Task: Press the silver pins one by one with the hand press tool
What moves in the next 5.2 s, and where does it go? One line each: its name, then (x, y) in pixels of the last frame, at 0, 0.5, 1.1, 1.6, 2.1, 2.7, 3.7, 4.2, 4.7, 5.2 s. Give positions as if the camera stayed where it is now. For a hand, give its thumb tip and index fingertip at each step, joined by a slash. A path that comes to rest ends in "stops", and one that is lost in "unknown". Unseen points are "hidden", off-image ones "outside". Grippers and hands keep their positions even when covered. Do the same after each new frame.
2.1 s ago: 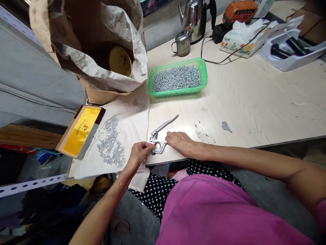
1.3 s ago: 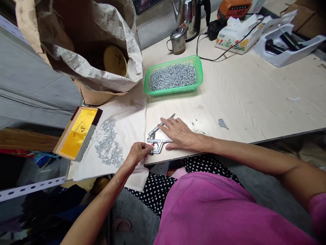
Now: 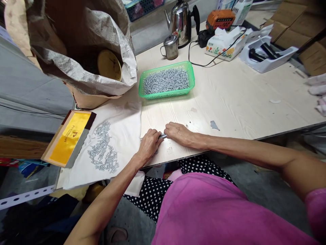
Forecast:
silver hand press pliers: (162, 136) (154, 141) (154, 135) (154, 143) (153, 142) (154, 143) (154, 142) (163, 139) (152, 137) (151, 143)
small silver pin: hidden hidden hidden hidden (122, 140) (147, 150) (147, 151) hidden hidden hidden
left hand: (162, 139)/(162, 137) (175, 151)/(172, 138) (179, 155)/(176, 144) (113, 140)/(118, 138) (122, 139)/(123, 141) (149, 150)/(146, 156) (148, 149)/(145, 155) (164, 143)/(164, 132) (163, 142)/(164, 136) (171, 148)/(173, 141)
right hand: (168, 134)/(168, 137) (165, 127)/(164, 126) (152, 159)/(145, 158) (141, 87)/(141, 85) (161, 140)/(164, 141) (165, 141)/(164, 144) (165, 143)/(156, 130) (168, 142)/(165, 133) (166, 141)/(163, 132) (152, 130)/(152, 132)

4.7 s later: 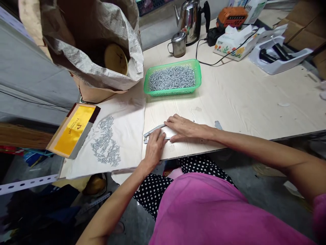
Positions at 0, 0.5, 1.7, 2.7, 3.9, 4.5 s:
silver hand press pliers: (154, 133) (153, 140) (153, 140) (155, 141) (155, 140) (162, 136)
left hand: (165, 139)/(167, 134) (173, 145)/(176, 139) (110, 134)/(111, 135) (151, 148)/(146, 152) (152, 148)/(145, 155) (162, 141)/(162, 130)
right hand: (168, 139)/(166, 129) (155, 127)/(155, 129) (156, 144)/(157, 140) (165, 141)/(165, 143) (164, 141)/(158, 125) (168, 140)/(165, 131)

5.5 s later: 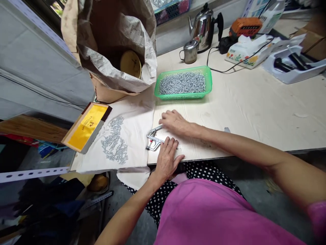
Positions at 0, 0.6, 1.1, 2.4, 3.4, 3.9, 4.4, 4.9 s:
silver hand press pliers: (156, 138) (158, 138) (159, 139) (173, 135) (173, 135) (173, 134) (173, 135) (173, 137)
small silver pin: hidden hidden hidden (163, 139) (170, 141) (169, 142) (170, 142) (172, 145)
left hand: (182, 154)/(179, 140) (119, 140)/(120, 141) (121, 140)/(123, 141) (165, 140)/(164, 142) (172, 141)/(169, 145) (169, 143)/(168, 146) (172, 142)/(168, 146) (174, 146)/(170, 149)
right hand: (162, 125)/(161, 125) (147, 140)/(146, 141) (171, 91)/(170, 83) (187, 133)/(186, 135) (188, 132)/(186, 136) (188, 132)/(185, 135) (185, 129)/(183, 130) (180, 113)/(180, 118)

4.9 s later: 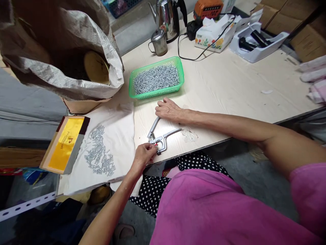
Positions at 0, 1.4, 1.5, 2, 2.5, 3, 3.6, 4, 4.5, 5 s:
silver hand press pliers: (160, 136) (162, 138) (166, 135) (166, 135) (155, 139) (153, 136) (148, 139) (146, 146) (154, 139) (155, 134)
left hand: (158, 148)/(155, 151) (161, 145)/(157, 144) (169, 143)/(163, 131) (169, 137)/(169, 134) (177, 148)/(175, 138) (180, 148)/(174, 136) (172, 151)/(174, 147) (148, 148)/(148, 151) (140, 145)/(142, 147) (155, 119)/(154, 124)
right hand: (159, 112)/(161, 116) (170, 137)/(170, 128) (172, 140)/(170, 130) (171, 135)/(172, 135) (169, 122)/(170, 122) (131, 140)/(131, 140) (108, 148)/(106, 149) (160, 135)/(156, 137) (170, 137)/(165, 140) (168, 133)/(162, 128)

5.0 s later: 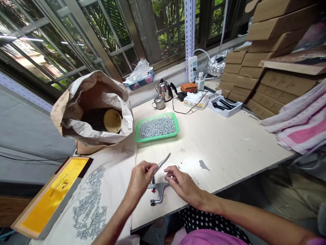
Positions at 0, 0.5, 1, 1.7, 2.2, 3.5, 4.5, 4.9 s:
small silver pin: (157, 166) (156, 182) (153, 196) (154, 196) (154, 198) hidden hidden hidden
left hand: (158, 164)/(157, 169) (158, 185)/(159, 183) (153, 193)/(151, 198) (157, 195)/(151, 205) (159, 198)/(150, 207) (166, 191)/(163, 175) (180, 205)/(178, 191) (185, 212)/(182, 199)
right hand: (169, 179)/(163, 174) (156, 184)/(154, 173) (176, 186)/(173, 185) (179, 184)/(175, 186) (180, 184)/(176, 187) (173, 188)/(170, 176) (170, 169)/(171, 169) (153, 195)/(154, 196)

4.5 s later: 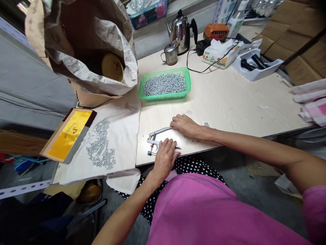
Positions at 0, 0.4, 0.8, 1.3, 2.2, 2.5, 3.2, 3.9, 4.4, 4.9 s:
small silver pin: hidden hidden hidden hidden (136, 146) (145, 143) (150, 149) stops
left hand: (177, 153)/(178, 143) (182, 157)/(180, 149) (107, 154)/(111, 151) (108, 153)/(111, 156) (135, 147)/(135, 148) (144, 146)/(145, 145) (153, 149)/(147, 154) (155, 151)/(148, 153) (155, 151)/(148, 153) (153, 149)/(147, 154)
right hand: (173, 126)/(173, 127) (154, 144)/(155, 145) (140, 142)/(140, 144) (158, 101)/(156, 94) (166, 146)/(163, 143) (166, 145)/(163, 143) (166, 145)/(163, 143) (166, 143)/(166, 145) (167, 149)/(162, 127) (166, 145)/(160, 131)

